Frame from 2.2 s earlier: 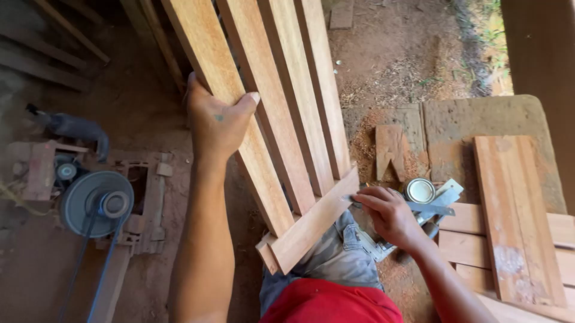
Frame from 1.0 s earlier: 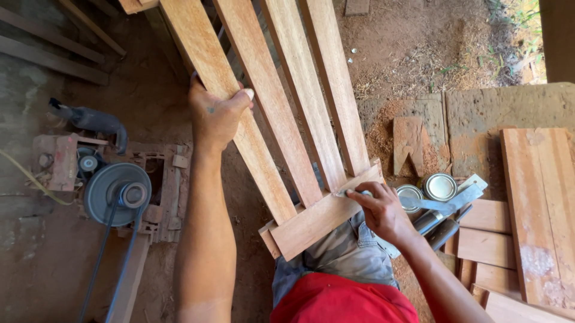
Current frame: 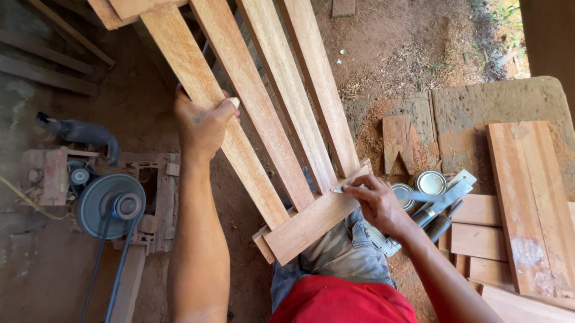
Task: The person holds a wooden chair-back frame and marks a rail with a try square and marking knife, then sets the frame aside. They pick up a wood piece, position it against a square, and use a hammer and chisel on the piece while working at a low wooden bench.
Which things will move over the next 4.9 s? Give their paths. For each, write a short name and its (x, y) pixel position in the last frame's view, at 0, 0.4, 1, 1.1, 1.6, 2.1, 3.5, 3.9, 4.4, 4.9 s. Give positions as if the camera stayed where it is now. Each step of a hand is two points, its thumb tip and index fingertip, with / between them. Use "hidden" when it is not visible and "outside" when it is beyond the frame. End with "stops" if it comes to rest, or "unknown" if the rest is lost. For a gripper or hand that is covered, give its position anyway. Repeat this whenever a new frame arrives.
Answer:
long steel marking knife: (389, 194) (396, 191) (415, 190) (412, 187) (410, 186) (412, 186) (412, 185) (417, 186) (415, 178) (415, 185)
left hand: (234, 101)/(213, 90) (234, 104)/(213, 91) (235, 103)/(214, 93) (235, 104)/(216, 93) (232, 102)/(221, 96) stops
right hand: (355, 195)/(346, 192) (360, 194)/(350, 192) (376, 187)/(367, 181) (374, 184)/(366, 178) (373, 187)/(365, 183) (375, 188)/(362, 183) (375, 183)/(364, 177) (379, 187)/(363, 185) (378, 179)/(372, 175) (380, 180)/(369, 174)

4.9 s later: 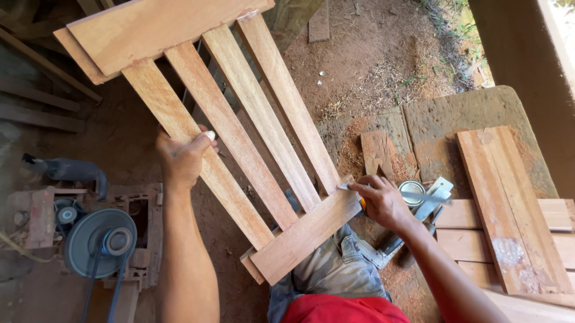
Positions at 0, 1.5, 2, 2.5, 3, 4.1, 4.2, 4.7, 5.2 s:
slatted wooden chair-back frame: (243, 142) (245, 144) (244, 144) (245, 146) (247, 143) (253, 144) stops
long steel marking knife: (394, 194) (346, 224) (351, 225) (354, 231) (334, 233) (335, 244) (335, 245) (334, 247) (333, 260)
right hand: (361, 192)/(350, 187) (315, 231)/(304, 230) (320, 231)/(307, 227) (321, 241)/(304, 229) (310, 246)/(289, 235) (304, 257)/(288, 246) (303, 257)/(288, 248) (303, 260)/(287, 252) (311, 259)/(303, 243)

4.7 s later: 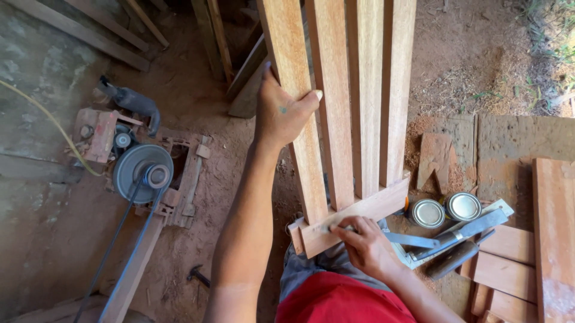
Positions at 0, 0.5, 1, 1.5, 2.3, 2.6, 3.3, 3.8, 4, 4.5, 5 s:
slatted wooden chair-back frame: (343, 110) (341, 111) (337, 115) (339, 116) (337, 117) (336, 121) (359, 121) (355, 124) (352, 123) (349, 125) (345, 120)
long steel marking knife: (380, 236) (377, 248) (380, 257) (391, 267) (368, 255) (384, 267) (439, 245) (426, 233) (420, 233) (413, 220) (422, 231)
left hand: (312, 93)/(300, 72) (311, 96)/(295, 72) (309, 102)/(291, 81) (310, 101)/(292, 82) (311, 105)/(283, 81) (308, 111)/(291, 94) (349, 121)/(323, 93) (346, 124)/(318, 92) (343, 125)/(315, 94) (337, 123)/(310, 102) (330, 115)/(305, 93)
right hand: (344, 239)/(331, 227) (354, 240)/(350, 223) (351, 243)/(342, 225) (361, 253)/(348, 230) (349, 241)/(346, 224) (364, 264)/(357, 242) (375, 238)/(362, 217) (376, 231)/(362, 220) (375, 233)/(361, 221) (374, 227)/(359, 220) (397, 235)/(382, 217)

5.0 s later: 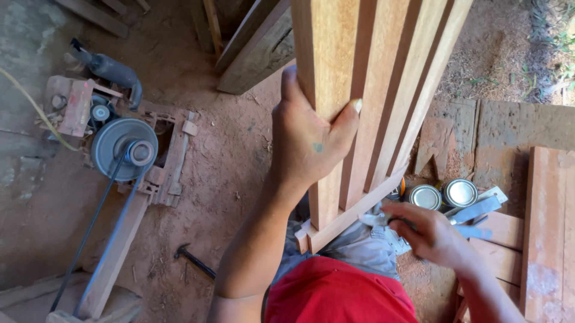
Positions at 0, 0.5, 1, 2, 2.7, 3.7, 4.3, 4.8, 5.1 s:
slatted wooden chair-back frame: (366, 109) (366, 107) (370, 110) (354, 93) (354, 94) (351, 96) (346, 89) (343, 89) (339, 89)
long steel marking knife: (424, 226) (431, 228) (424, 238) (416, 240) (407, 215) (411, 215) (441, 209) (437, 199) (439, 199)
left hand: (349, 103)/(322, 75) (346, 101)/(320, 68) (353, 104)/(327, 72) (324, 78)/(305, 51) (324, 78)/(302, 44) (323, 82)/(299, 50) (324, 83)/(288, 51) (310, 80)/(286, 60) (308, 81)/(282, 59)
right hand: (398, 229)/(384, 210) (381, 224)/(366, 211) (390, 236)/(378, 217) (390, 232)/(380, 216) (379, 217)/(367, 199) (382, 216)/(369, 198) (408, 200)/(399, 191) (406, 192)/(396, 185) (407, 193)/(396, 185)

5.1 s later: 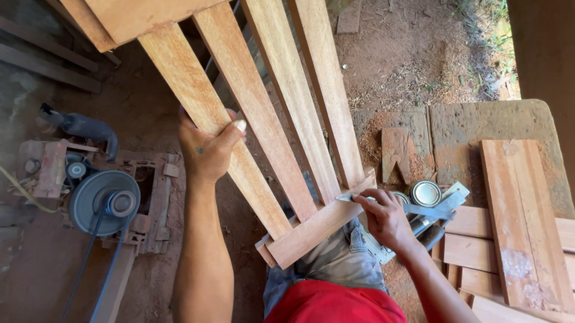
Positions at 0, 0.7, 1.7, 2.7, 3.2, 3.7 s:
long steel marking knife: (394, 206) (406, 197) (417, 199) stops
left hand: (241, 124)/(215, 108) (237, 126)/(213, 110) (239, 126)/(215, 110) (244, 128)/(217, 111) (245, 127)/(222, 110) (245, 126)/(228, 112)
right hand: (365, 205)/(354, 200) (380, 195)/(369, 189) (386, 194)/(377, 190) stops

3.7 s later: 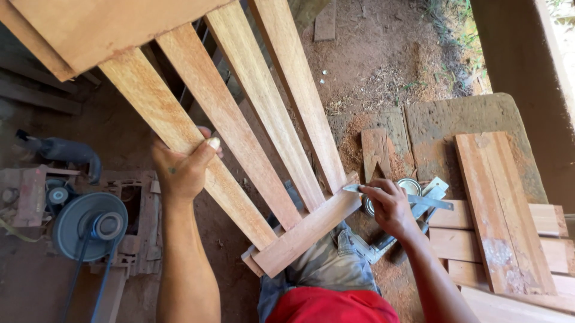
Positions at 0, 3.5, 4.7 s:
slatted wooden chair-back frame: (248, 138) (297, 89) (292, 93)
long steel marking knife: (398, 197) (335, 98) (302, 106)
left hand: (220, 142)/(201, 129) (252, 145)/(244, 138) (274, 152)/(244, 130)
right hand: (369, 195)/(360, 189) (302, 98)/(289, 91) (274, 120)/(278, 99)

